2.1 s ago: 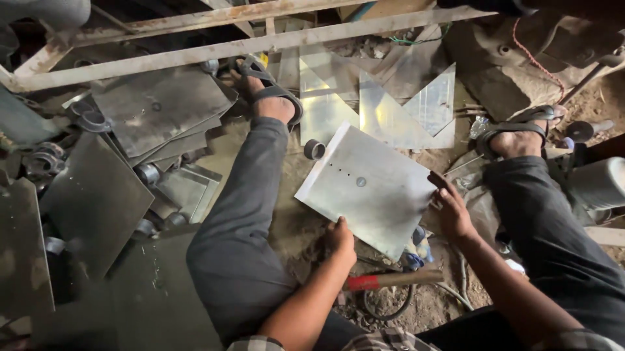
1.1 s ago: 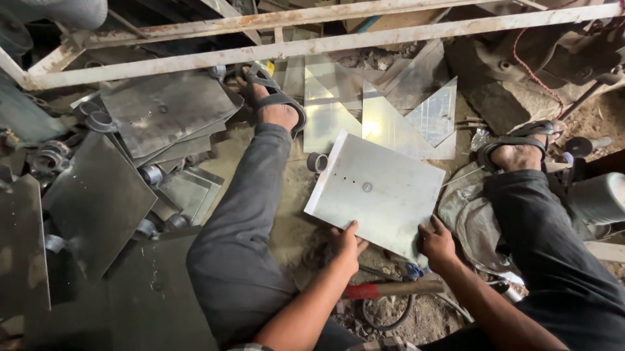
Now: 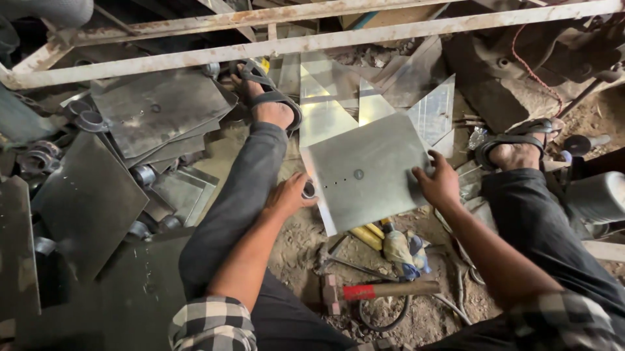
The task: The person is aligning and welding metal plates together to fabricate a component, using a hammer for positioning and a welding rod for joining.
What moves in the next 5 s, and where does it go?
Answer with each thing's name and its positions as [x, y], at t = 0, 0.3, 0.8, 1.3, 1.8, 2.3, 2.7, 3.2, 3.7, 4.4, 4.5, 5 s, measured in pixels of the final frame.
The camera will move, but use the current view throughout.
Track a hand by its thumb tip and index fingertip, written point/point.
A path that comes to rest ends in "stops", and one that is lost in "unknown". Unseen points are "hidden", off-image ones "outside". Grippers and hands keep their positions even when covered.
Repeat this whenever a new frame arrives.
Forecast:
square metal plate with holes and pipe collar: [365, 173] [359, 167] [363, 168] [364, 151] [366, 151] [366, 153] [363, 150] [363, 150] [363, 150] [370, 151] stops
cloth-wrapped welding electrode holder with rod: [400, 248] [400, 248] [400, 248] [368, 275] [376, 269] [375, 265] [361, 267] [368, 266] [374, 269] [381, 275] stops
left hand: [317, 199]/[309, 180] [321, 194]/[310, 179] [324, 191]/[313, 177] [331, 182]/[316, 169] [334, 184]/[320, 169] [331, 184]/[317, 159] [305, 202]/[297, 201] [322, 223]/[309, 207] [321, 232]/[313, 203] [314, 194]/[308, 190] [317, 196]/[309, 185] [321, 196]/[310, 177]
right hand: [413, 170]/[431, 151] [400, 159]/[416, 136] [417, 231]/[411, 215] [397, 271]/[393, 253] [395, 271]/[394, 251] [397, 258]/[394, 247] [390, 247]/[393, 245] [387, 261]/[385, 254] [388, 265]/[387, 252] [396, 254]/[394, 241] [396, 257]/[395, 244] [395, 259]/[395, 248]

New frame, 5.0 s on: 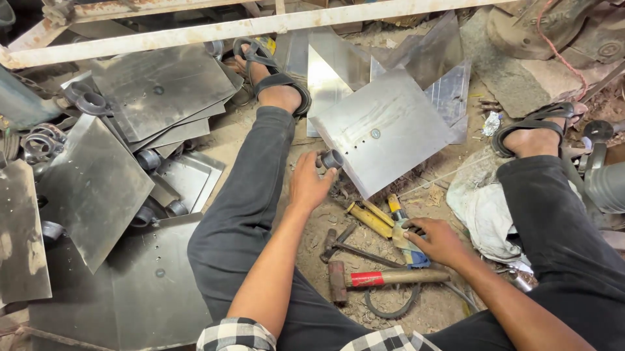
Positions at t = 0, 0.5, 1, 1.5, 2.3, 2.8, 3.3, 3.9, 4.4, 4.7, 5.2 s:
small ball-peen hammer with dark metal handle: [353, 251] [353, 251] [353, 251] [346, 252] [351, 248] [354, 167] [357, 156] [352, 163] [349, 162] [357, 165] [374, 168]
cloth-wrapped welding electrode holder with rod: [404, 234] [404, 233] [403, 235] [394, 248] stops
right hand: [406, 235]/[405, 225] [407, 237]/[407, 228] [407, 237]/[408, 227] [375, 261]/[373, 252] [361, 255]/[363, 250] [366, 180]/[366, 164] [365, 172]/[366, 154] [367, 175]/[354, 157] [367, 178]/[354, 157] [367, 180]/[363, 157] [386, 187]/[381, 163]

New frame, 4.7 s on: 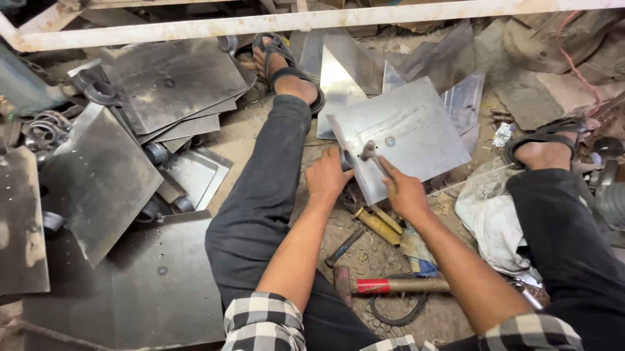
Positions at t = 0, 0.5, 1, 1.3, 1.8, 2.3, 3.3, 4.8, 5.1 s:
small ball-peen hammer with dark metal handle: [378, 163] [396, 166] [388, 154] [386, 154] [394, 156] [394, 152] [402, 148] [385, 160] [377, 161]
right hand: [383, 180]/[380, 157] [402, 187]/[398, 163] [393, 175]/[388, 152] [392, 175]/[387, 153] [400, 173]/[397, 151] [398, 172]/[396, 151] [402, 165]/[401, 143] [391, 181]/[390, 157] [382, 181]/[378, 158]

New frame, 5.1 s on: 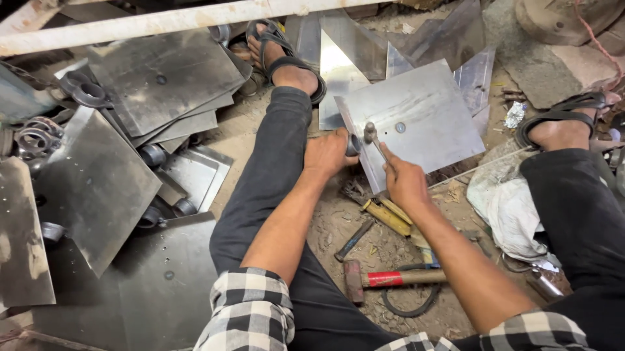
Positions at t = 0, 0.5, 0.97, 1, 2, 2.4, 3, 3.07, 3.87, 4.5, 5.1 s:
small ball-peen hammer with dark metal handle: [378, 147] [386, 141] [384, 147] [388, 146] [346, 265] [348, 274] stops
flat steel chisel: [354, 240] [354, 240] [354, 240] [354, 240] [354, 240] [345, 245] [353, 242] [357, 243] [418, 184] [393, 178] [376, 146]
right hand: [384, 168]/[380, 144] [391, 163]/[386, 138] [389, 168]/[385, 143] [391, 166]/[388, 141] [364, 274]/[356, 261] [355, 241]/[348, 236] [360, 241]/[351, 234] [365, 239]/[354, 231] [427, 190]/[426, 184] [396, 184]/[397, 168] [381, 163]/[381, 146]

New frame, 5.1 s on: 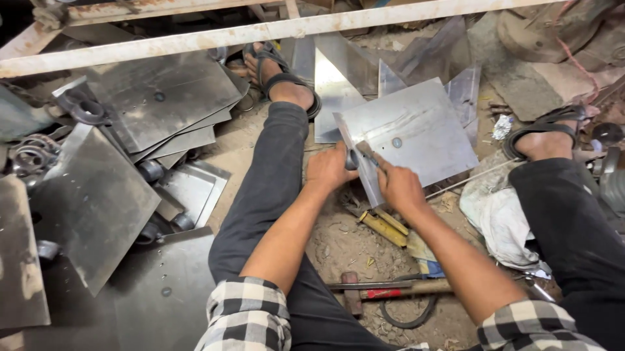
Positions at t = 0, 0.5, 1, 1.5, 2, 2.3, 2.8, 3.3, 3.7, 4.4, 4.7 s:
flat steel chisel: [374, 159] [377, 170] [390, 145] [372, 143] [368, 134] [366, 136] [368, 133] [383, 130] [402, 138] [400, 148] [402, 146]
right hand: [379, 175]/[378, 159] [380, 176]/[376, 161] [395, 149]/[398, 136] [366, 141]/[373, 114] [363, 129]/[365, 100] [358, 129]/[357, 98] [361, 129]/[364, 101] [380, 124]/[394, 105] [403, 129]/[423, 115] [403, 140]/[422, 124] [411, 138]/[431, 124]

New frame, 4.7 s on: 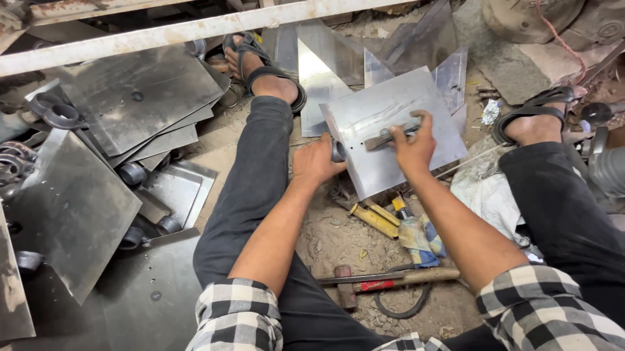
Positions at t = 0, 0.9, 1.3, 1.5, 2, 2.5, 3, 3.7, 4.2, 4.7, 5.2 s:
square metal plate with holes and pipe collar: [391, 133] [391, 131] [389, 132] [388, 130] [382, 126] [372, 113] [371, 112] [365, 110] stops
flat steel chisel: [391, 137] [376, 151] [379, 235] [373, 242] [358, 256] stops
cloth-wrapped welding electrode holder with rod: [412, 234] [412, 234] [412, 234] [412, 234] [410, 223] [414, 225] [412, 225] [411, 225] [450, 199] [467, 192] [463, 198]
left hand: [351, 163]/[326, 145] [350, 162]/[326, 143] [346, 161]/[325, 142] [345, 161]/[330, 137] [335, 152]/[315, 137] [337, 153]/[314, 136] [338, 151]/[315, 133] [354, 167]/[327, 154] [350, 166]/[323, 155] [350, 165]/[323, 155] [355, 170]/[327, 159]
right hand: [399, 127]/[418, 113] [381, 138]/[395, 119] [369, 235]/[364, 209] [361, 256]/[339, 239] [388, 225]/[388, 208] [407, 223]/[416, 206] [405, 222]/[421, 199] [400, 242]/[413, 205] [453, 211]/[450, 179] [448, 204]/[451, 183] [412, 217]/[410, 206]

